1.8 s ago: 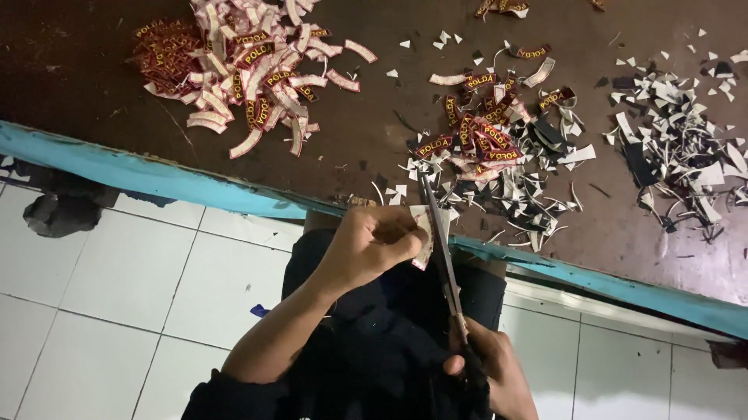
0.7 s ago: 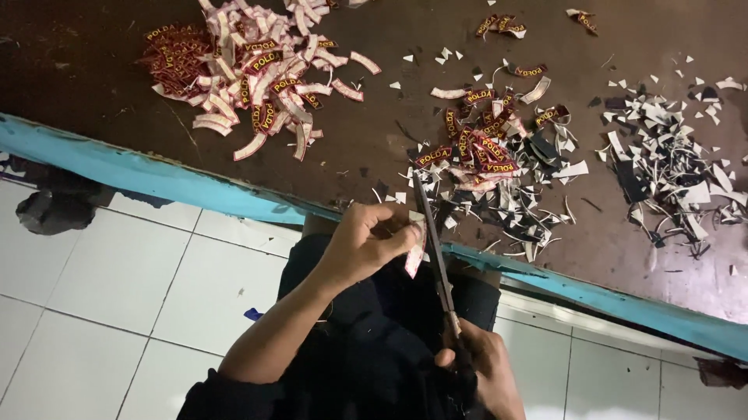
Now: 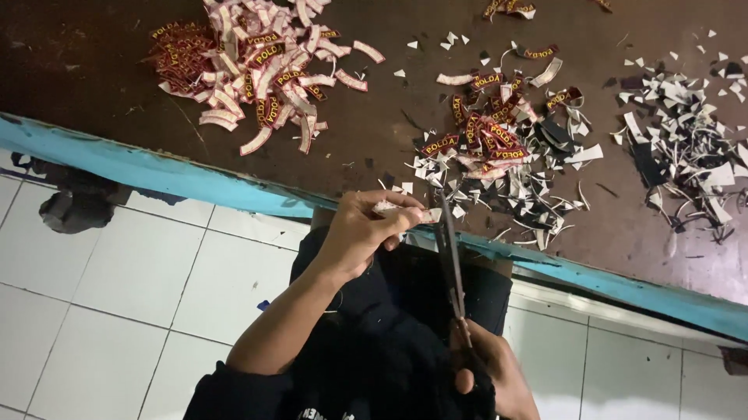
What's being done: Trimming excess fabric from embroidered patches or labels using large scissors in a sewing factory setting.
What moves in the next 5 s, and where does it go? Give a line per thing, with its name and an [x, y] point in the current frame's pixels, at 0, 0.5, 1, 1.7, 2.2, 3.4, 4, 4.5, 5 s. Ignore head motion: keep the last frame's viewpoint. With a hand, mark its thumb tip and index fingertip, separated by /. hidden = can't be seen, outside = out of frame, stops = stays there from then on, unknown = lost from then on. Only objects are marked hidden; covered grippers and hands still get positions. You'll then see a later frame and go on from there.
large black-handled tailor's scissors: [455, 294] [452, 289] [447, 288] [448, 286] [448, 284] [462, 289] [485, 300] [501, 288] [494, 290]
curved maroon embroidered patch with white backing: [406, 211] [405, 214] [405, 214] [407, 215] [407, 212] [391, 202] hidden hidden hidden
left hand: [418, 215]/[422, 214] [423, 225]/[427, 214] [424, 224]/[428, 223] [423, 226]/[430, 229] [423, 223]/[429, 228] [400, 214]/[412, 188] [288, 109]/[276, 75] [297, 112]/[291, 69] [447, 138]/[448, 126]
right hand: [463, 368]/[461, 361] [455, 359]/[460, 359] [454, 361]/[455, 358] [459, 362]/[456, 357] [450, 354]/[458, 356] [446, 337]/[455, 350] [467, 335]/[467, 343] [482, 327]/[476, 336] [476, 322]/[474, 343]

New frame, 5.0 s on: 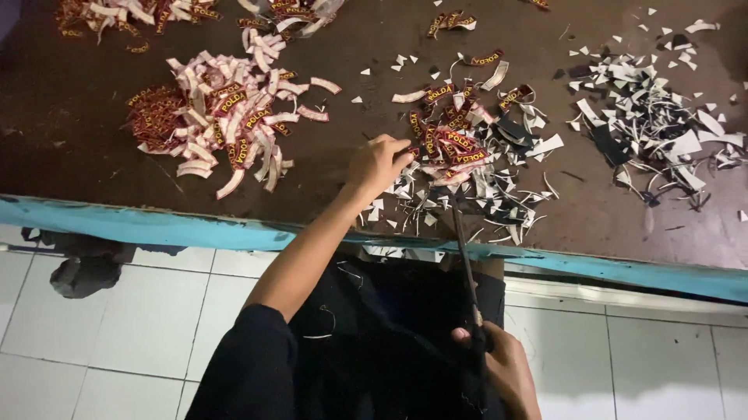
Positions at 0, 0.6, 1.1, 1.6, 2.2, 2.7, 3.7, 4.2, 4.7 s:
large black-handled tailor's scissors: [471, 292] [463, 286] [454, 283] [434, 292] [433, 292] [433, 292] [453, 284] [438, 263] [470, 225]
curved maroon embroidered patch with white backing: [409, 154] [383, 141] [390, 183] [396, 230] [397, 236] [397, 241] [392, 221] [411, 264] [417, 245]
left hand: [409, 153]/[409, 142] [375, 127]/[386, 127] [387, 195]/[398, 175] [403, 231]/[408, 226] [402, 239]/[408, 234] [401, 242]/[410, 234] [395, 231]/[406, 209] [425, 254]/[428, 234] [416, 236]/[412, 210]
right hand: [456, 326]/[461, 347] [446, 320]/[448, 337] [440, 334]/[442, 340] [433, 368]/[444, 358] [432, 367]/[442, 362] [432, 365]/[448, 361] [442, 341]/[455, 352] [427, 325]/[436, 333] [430, 295]/[413, 277]

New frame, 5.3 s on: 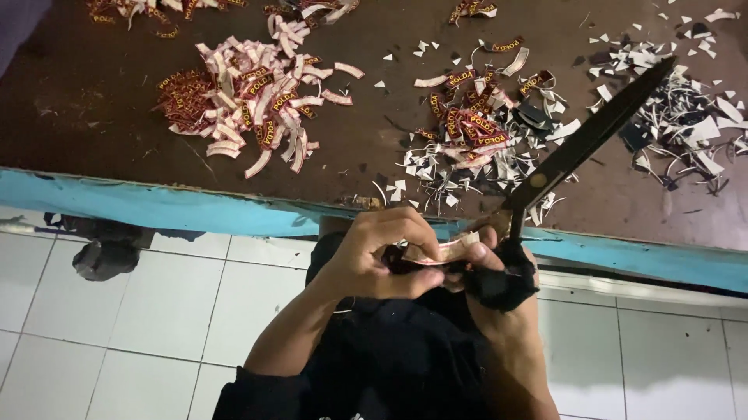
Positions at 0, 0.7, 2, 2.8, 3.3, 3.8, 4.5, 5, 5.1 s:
large black-handled tailor's scissors: [540, 180] [571, 194] [436, 280] [434, 282] [435, 279] [446, 269] [433, 289] [435, 282] [435, 282]
curved maroon embroidered patch with white backing: [442, 253] [426, 237] [387, 214] [387, 217] [385, 216] [378, 215] [398, 196] [408, 199] [408, 200]
left hand: [440, 276]/[437, 255] [453, 242]/[453, 226] [401, 229]/[394, 193] [402, 231]/[395, 195] [401, 232]/[393, 194] [397, 221]/[393, 211] [392, 216]/[380, 191] [402, 219]/[378, 199] [401, 219]/[376, 200]
right hand: [474, 244]/[487, 252] [465, 246]/[481, 251] [438, 350]/[454, 348] [442, 362]/[451, 352] [442, 356]/[454, 350] [438, 337]/[450, 340] [446, 358]/[447, 355] [446, 352]/[449, 349] [444, 350]/[450, 349]

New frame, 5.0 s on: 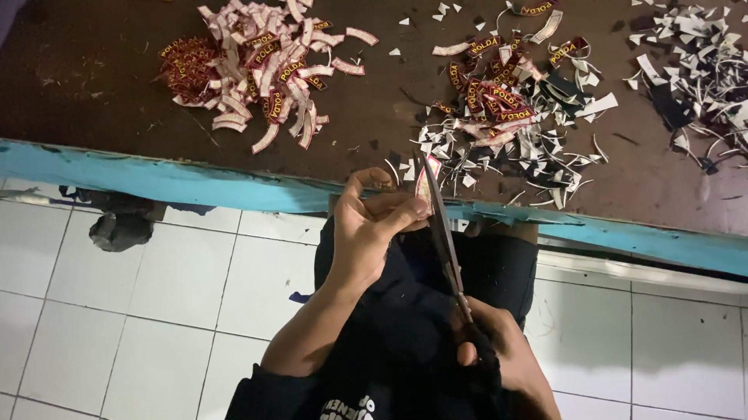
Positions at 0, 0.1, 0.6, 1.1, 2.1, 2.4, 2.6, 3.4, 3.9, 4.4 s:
large black-handled tailor's scissors: [451, 271] [451, 271] [453, 269] [458, 264] [462, 260] [463, 260] [461, 265] [463, 266] stops
curved maroon embroidered patch with white backing: [425, 183] [425, 184] [427, 183] [438, 192] [443, 203] [444, 207] [438, 211] [444, 226] [450, 229] [452, 235]
left hand: [419, 205]/[393, 182] [418, 205]/[391, 183] [419, 207]/[389, 189] [430, 216]/[395, 201] [435, 219]/[410, 205] [438, 225]/[419, 207] [432, 211]/[437, 204] [437, 224]/[441, 216] [439, 227]/[446, 215] [441, 223]/[453, 214]
right hand: [461, 346]/[463, 340] [460, 344]/[464, 339] [458, 340]/[464, 338] [461, 341]/[467, 331] [453, 330]/[467, 327] [452, 329]/[470, 328] [455, 333]/[471, 329] [462, 344]/[472, 333] [458, 335]/[476, 333] [459, 335]/[472, 335]

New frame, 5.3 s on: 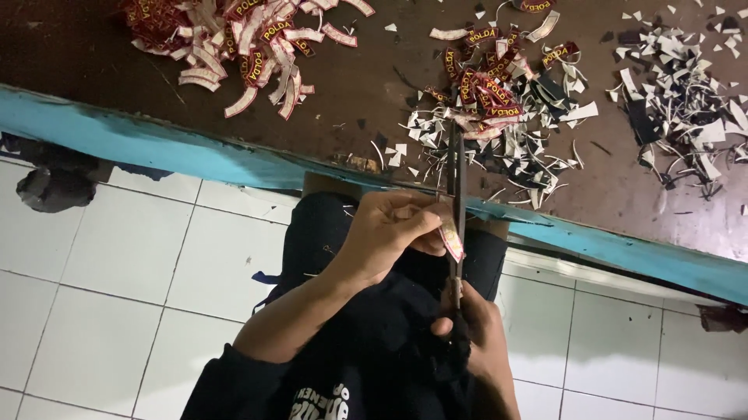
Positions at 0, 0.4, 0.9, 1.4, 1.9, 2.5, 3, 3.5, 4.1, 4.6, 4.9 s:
large black-handled tailor's scissors: [456, 254] [457, 252] [457, 254] [457, 256] [467, 247] [467, 249] [628, 213] [622, 200] [445, 256] stops
curved maroon embroidered patch with white backing: [450, 231] [445, 226] [454, 235] [456, 239] [454, 226] [446, 200] [469, 229] [482, 250] [399, 167] [408, 172] [407, 170]
left hand: [440, 216]/[451, 206] [442, 208]/[452, 207] [445, 222]/[454, 222] [449, 223]/[452, 232] [444, 217]/[453, 211] [426, 200]/[446, 190] [456, 238]/[453, 214] [465, 262]/[469, 248] [410, 193]/[408, 188] [416, 202]/[414, 190] [416, 200]/[414, 189]
right hand: [435, 322]/[452, 320] [429, 304]/[450, 312] [450, 334]/[445, 321] [441, 331]/[441, 319] [445, 315]/[446, 311] [447, 315]/[447, 311] [489, 229]/[523, 240] [493, 242]/[527, 243] [449, 341]/[443, 324] [441, 338]/[441, 327] [437, 334]/[447, 327]

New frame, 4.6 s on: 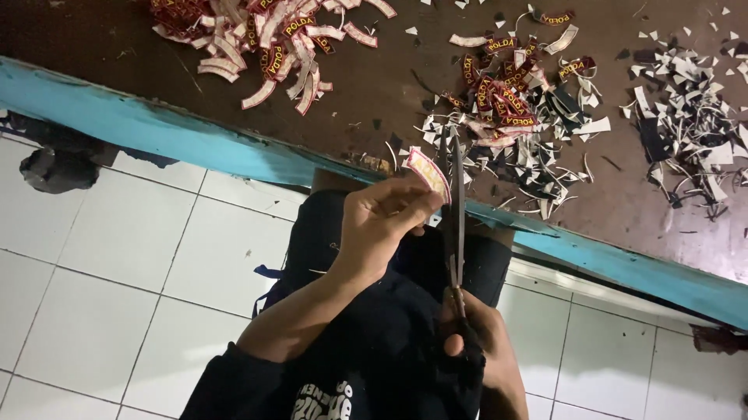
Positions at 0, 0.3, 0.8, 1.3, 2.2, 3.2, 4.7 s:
curved maroon embroidered patch with white backing: [430, 174] [429, 172] [431, 171] [428, 174] [445, 194] [452, 212] [451, 220]
left hand: [436, 204]/[435, 192] [436, 202]/[434, 191] [438, 203]/[438, 190] [428, 202]/[433, 192] [451, 212]/[456, 217] [450, 214]/[449, 219] [448, 216]/[454, 224]
right hand: [453, 340]/[450, 330] [449, 336]/[455, 331] [448, 330]/[455, 331] [444, 331]/[457, 334] [452, 335]/[459, 328] [460, 341]/[464, 332] [458, 338]/[466, 337]

